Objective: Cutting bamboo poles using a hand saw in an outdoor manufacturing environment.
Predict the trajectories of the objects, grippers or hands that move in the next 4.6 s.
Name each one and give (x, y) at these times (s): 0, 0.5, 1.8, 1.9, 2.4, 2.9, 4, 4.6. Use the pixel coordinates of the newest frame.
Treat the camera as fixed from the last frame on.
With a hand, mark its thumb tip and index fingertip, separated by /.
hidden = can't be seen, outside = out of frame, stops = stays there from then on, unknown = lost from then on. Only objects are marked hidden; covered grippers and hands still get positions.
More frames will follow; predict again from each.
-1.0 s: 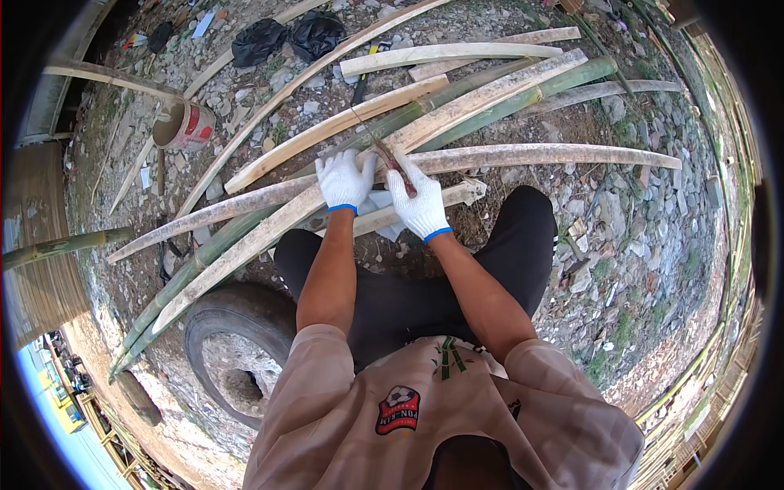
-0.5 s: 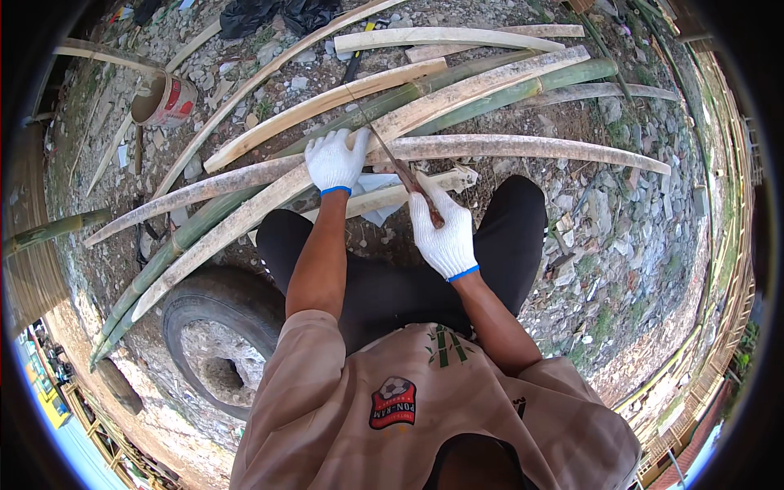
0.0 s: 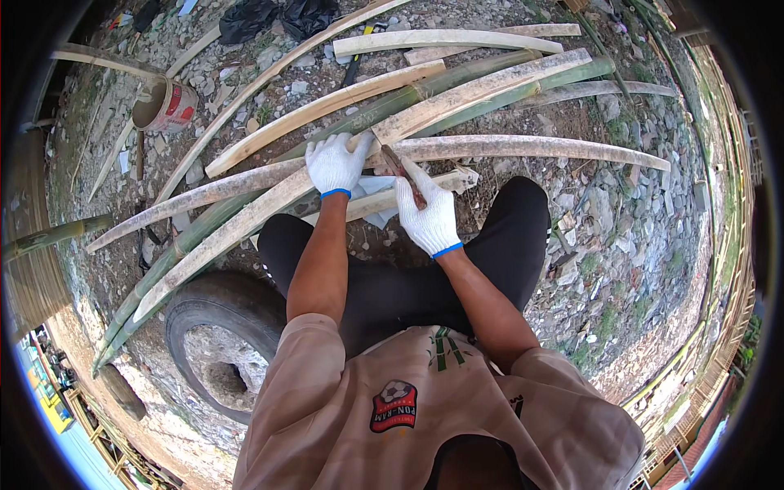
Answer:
hand saw with brown wooden handle: (387, 152) (362, 136) (374, 131) (378, 138) (388, 155) (381, 159) (388, 171) (378, 142)
long pale wooden plank with pointed end: (374, 138) (349, 142) (315, 178) (314, 179) (368, 141) (362, 143) (354, 149) (361, 144)
left hand: (368, 137)/(350, 140) (354, 135)/(335, 143) (372, 138)/(356, 150) (369, 136)/(354, 146) (364, 136)/(347, 145) (355, 143)/(342, 136) (368, 169)/(344, 140) (374, 167)/(350, 137)
right hand: (400, 182)/(405, 161) (383, 165)/(388, 150) (396, 160)/(403, 144) (401, 169)/(405, 152) (404, 192)/(411, 170) (398, 196)/(404, 174) (407, 212)/(414, 190) (389, 168)/(398, 153)

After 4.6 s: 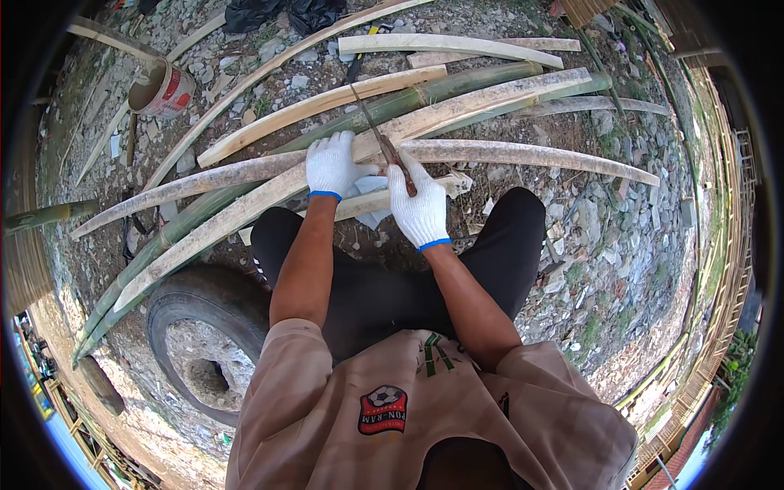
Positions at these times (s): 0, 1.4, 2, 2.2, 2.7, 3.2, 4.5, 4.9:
hand saw with brown wooden handle: (382, 143) (385, 147) (407, 194) (384, 145) (381, 140) (387, 154) (383, 148) (385, 155)
right hand: (392, 171)/(401, 156) (398, 174)/(405, 164) (426, 235)/(435, 220) (400, 181)/(406, 173) (399, 173)/(403, 167) (402, 183)/(411, 167) (401, 178)/(407, 157) (406, 186)/(413, 168)

